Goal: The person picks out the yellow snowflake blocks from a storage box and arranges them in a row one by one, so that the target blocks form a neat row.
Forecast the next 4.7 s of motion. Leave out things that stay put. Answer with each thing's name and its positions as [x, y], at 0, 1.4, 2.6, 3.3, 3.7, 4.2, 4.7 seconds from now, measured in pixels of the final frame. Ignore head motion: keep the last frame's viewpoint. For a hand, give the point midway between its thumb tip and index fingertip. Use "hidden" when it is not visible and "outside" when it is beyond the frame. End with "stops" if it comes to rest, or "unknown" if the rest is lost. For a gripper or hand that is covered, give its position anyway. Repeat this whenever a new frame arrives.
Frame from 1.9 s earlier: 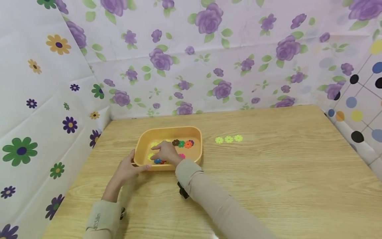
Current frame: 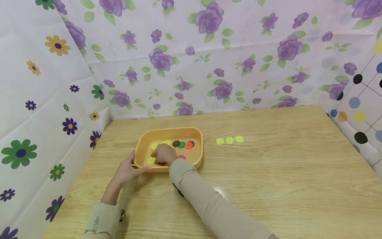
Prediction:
yellow snowflake block: [151, 160] [152, 160] [157, 155] [164, 152] [165, 152] [165, 150] [172, 149]
right hand: [152, 158] [154, 158] [157, 151] [164, 148] [164, 147] [165, 145] [171, 145]

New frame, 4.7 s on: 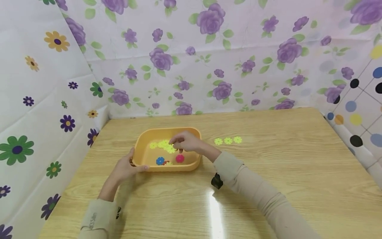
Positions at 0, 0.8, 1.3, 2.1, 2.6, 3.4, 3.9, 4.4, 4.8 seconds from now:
yellow snowflake block: [171, 149] [189, 145] [199, 144] [217, 142] [226, 141] [242, 134] [247, 138] stops
right hand: [170, 145] [187, 140] [197, 139] [214, 138] [223, 137] [239, 130] [244, 135] [245, 134] [238, 125]

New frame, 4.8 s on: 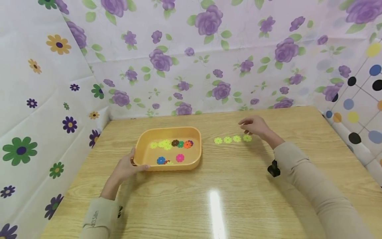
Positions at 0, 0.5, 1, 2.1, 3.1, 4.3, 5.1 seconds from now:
right hand: [237, 124] [227, 123] [215, 126] [189, 133] [171, 139] [163, 141] [165, 142]

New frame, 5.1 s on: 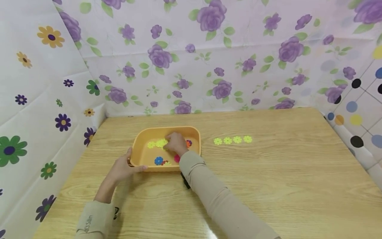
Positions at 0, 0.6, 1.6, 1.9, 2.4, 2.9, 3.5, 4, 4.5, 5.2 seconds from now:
yellow snowflake block: [164, 142] [163, 143] [164, 141] [165, 141] [166, 140] [171, 137] [179, 137] [186, 138] [201, 137] [217, 138]
right hand: [163, 142] [162, 144] [164, 137] [165, 138] [166, 137] [172, 133] [179, 134] [186, 134] [200, 133] [216, 135]

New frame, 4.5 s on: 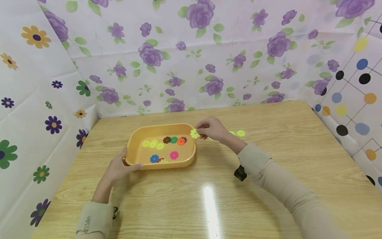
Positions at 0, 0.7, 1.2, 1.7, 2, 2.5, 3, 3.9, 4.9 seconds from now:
yellow snowflake block: [195, 133] [211, 134] [224, 132] [240, 132] [247, 129] [251, 129] [250, 132] stops
right hand: [194, 130] [210, 131] [222, 129] [238, 129] [245, 126] [249, 126] [248, 129] [235, 122] [215, 124]

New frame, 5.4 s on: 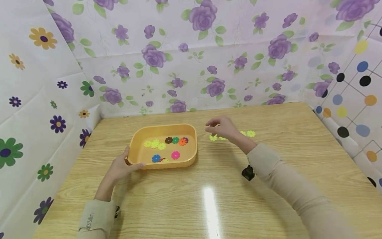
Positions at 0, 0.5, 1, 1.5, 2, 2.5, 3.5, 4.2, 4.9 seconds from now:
right hand: [203, 127] [188, 131] [175, 136] [166, 138] [160, 141] [159, 142] [160, 145] [161, 146] [157, 146]

